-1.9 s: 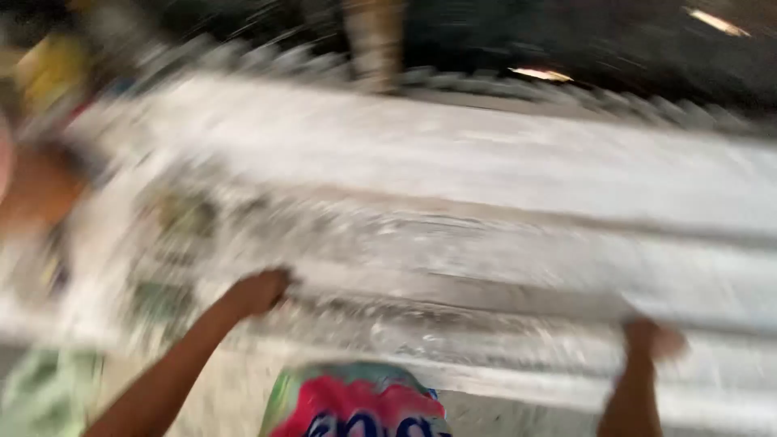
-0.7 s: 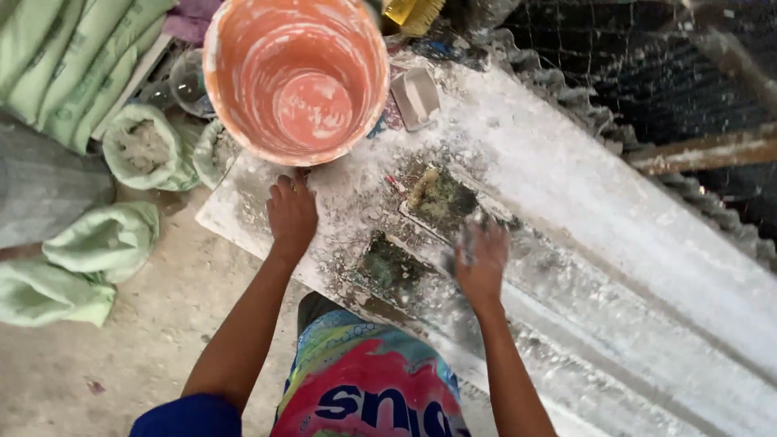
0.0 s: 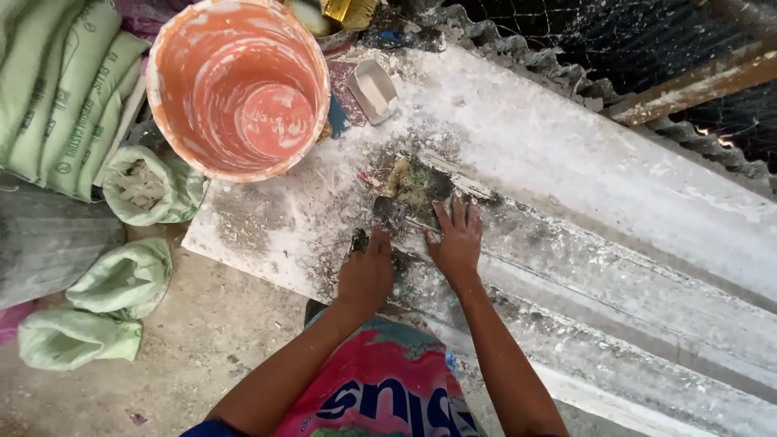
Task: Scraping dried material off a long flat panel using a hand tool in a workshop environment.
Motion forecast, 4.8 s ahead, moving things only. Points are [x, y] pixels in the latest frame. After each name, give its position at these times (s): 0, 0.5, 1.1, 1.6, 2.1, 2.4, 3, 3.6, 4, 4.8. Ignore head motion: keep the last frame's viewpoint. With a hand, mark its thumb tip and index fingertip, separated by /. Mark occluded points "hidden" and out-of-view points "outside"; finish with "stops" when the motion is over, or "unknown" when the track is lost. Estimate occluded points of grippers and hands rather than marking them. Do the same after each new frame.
metal scraper with purple and yellow handle: [384, 222] [388, 218] [389, 220] [392, 209] [416, 206] [424, 197] [363, 182] [286, 205] [268, 214] [268, 214]
left hand: [384, 264]/[384, 232] [380, 260]/[384, 229] [384, 267]/[389, 232] [386, 254]/[392, 219] [432, 244]/[423, 208] [452, 235]/[427, 199] [368, 220]/[358, 186] [277, 236]/[270, 212] [350, 232]/[352, 226] [364, 182]/[376, 172]
right hand: [425, 234]/[433, 203] [425, 232]/[432, 205] [426, 233]/[432, 204] [426, 234]/[433, 207] [431, 237]/[435, 206] [441, 241]/[440, 209] [448, 242]/[440, 214] [425, 269]/[424, 253] [407, 259]/[411, 244] [424, 247]/[427, 241]

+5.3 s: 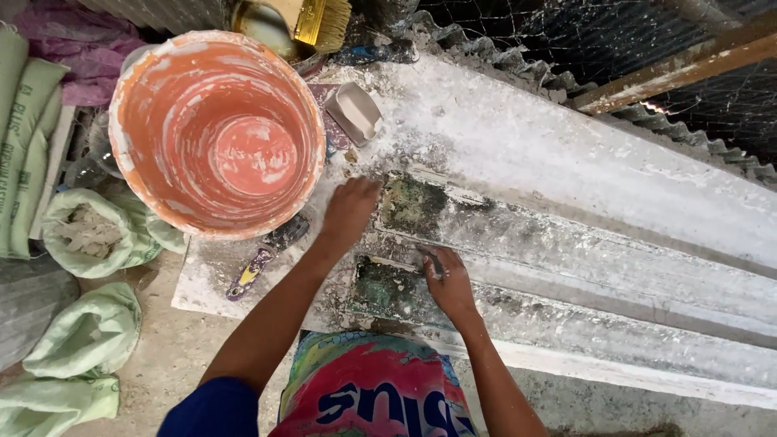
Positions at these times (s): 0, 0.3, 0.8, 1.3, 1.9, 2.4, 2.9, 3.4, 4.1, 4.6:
left hand: [371, 200]/[378, 186] [367, 202]/[370, 194] [356, 163]/[358, 164] [332, 216]/[335, 212] [332, 269]/[330, 249] [371, 260]/[370, 249] [393, 204]/[384, 184] [395, 209]/[380, 188] [390, 207]/[380, 188] [385, 224]/[368, 216]
right hand: [426, 258]/[423, 249] [431, 257]/[426, 248] [433, 255]/[430, 249] [443, 255]/[440, 247] [415, 275]/[416, 267] [419, 277]/[415, 270] [401, 178]/[406, 170] [402, 185]/[407, 178] [404, 187]/[410, 185] [407, 178]/[410, 182]

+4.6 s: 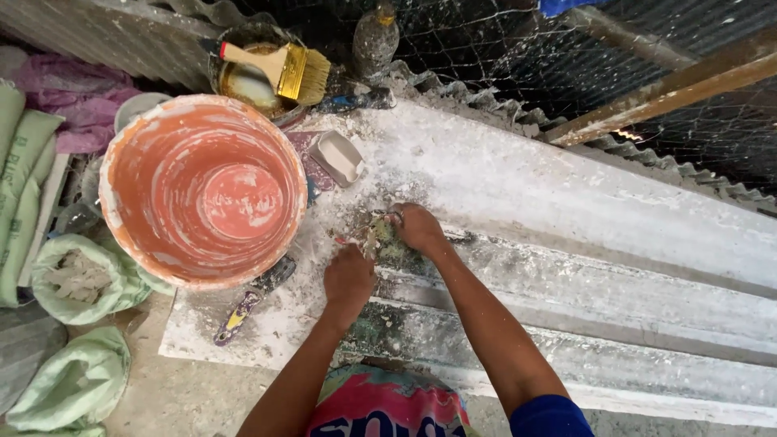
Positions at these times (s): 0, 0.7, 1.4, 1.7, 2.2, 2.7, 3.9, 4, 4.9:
left hand: [372, 260]/[356, 252] [369, 259]/[355, 264] [364, 269]/[362, 250] [530, 340]/[536, 313] outside outside outside outside outside
right hand: [390, 216]/[393, 219] [384, 219]/[390, 216] [424, 244]/[427, 227] [535, 316]/[508, 300] outside outside outside outside outside

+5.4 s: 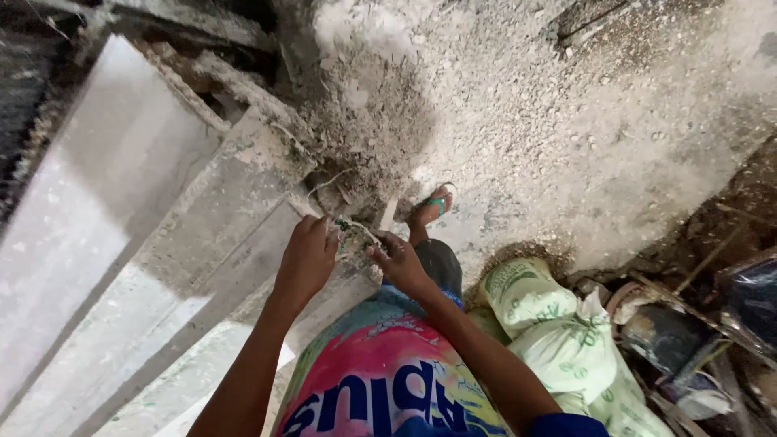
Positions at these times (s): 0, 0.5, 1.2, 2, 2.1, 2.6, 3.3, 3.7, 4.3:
left hand: [337, 232]/[330, 221] [341, 238]/[335, 228] [333, 195]/[335, 216] [342, 195]/[342, 185] [341, 195]/[343, 185] [341, 198]/[341, 189] [342, 239]/[337, 226] [342, 245]/[339, 234] [319, 202]/[320, 204]
right hand: [366, 251]/[368, 234] [371, 248]/[375, 236] [370, 249]/[374, 253] [359, 264]/[372, 253] [359, 265]/[372, 252] [371, 248]/[375, 250] [382, 253]/[382, 250] [384, 255]/[381, 252] [383, 235]/[381, 227]

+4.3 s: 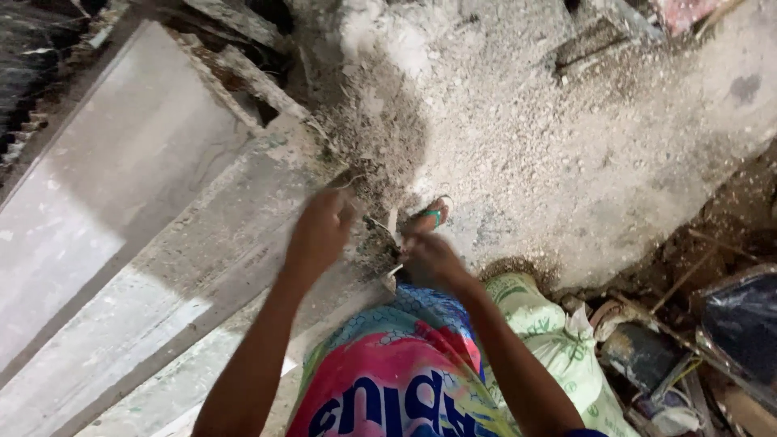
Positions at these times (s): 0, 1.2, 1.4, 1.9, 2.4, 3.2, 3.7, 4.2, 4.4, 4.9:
left hand: [349, 201]/[347, 203] [297, 112]/[290, 126] [297, 108]/[293, 123] [305, 100]/[305, 119] [306, 94]/[308, 111] [305, 125]/[292, 119] [306, 116]/[294, 123] [301, 90]/[305, 110] [302, 90]/[309, 108] [306, 90]/[311, 120]
right hand: [407, 238]/[401, 230] [340, 164]/[342, 166] [336, 161]/[343, 164] [332, 155]/[344, 156] [331, 155]/[343, 155] [347, 161]/[349, 157] [348, 161]/[350, 160] [339, 166]/[351, 157] [352, 168]/[357, 160] [351, 166]/[359, 156]

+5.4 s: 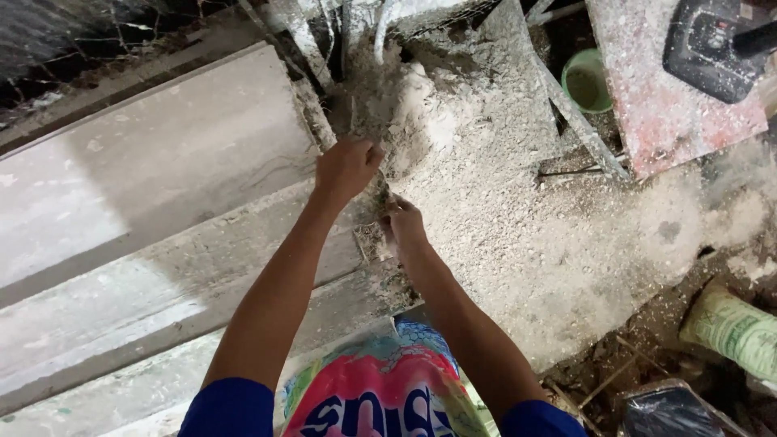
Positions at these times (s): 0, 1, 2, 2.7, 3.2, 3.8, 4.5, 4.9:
left hand: [383, 144]/[367, 165] [384, 162]/[366, 168] [378, 134]/[374, 156] [380, 138]/[373, 153] [381, 135]/[370, 158] [379, 142]/[373, 147] [396, 271]/[386, 259] [402, 269]/[389, 258]
right hand: [390, 200]/[390, 200] [388, 201]/[385, 200] [390, 198]/[396, 197] [387, 212]/[396, 200] [385, 212]/[392, 201] [412, 215]/[412, 205] [412, 297]/[405, 293] [415, 297]/[404, 300]

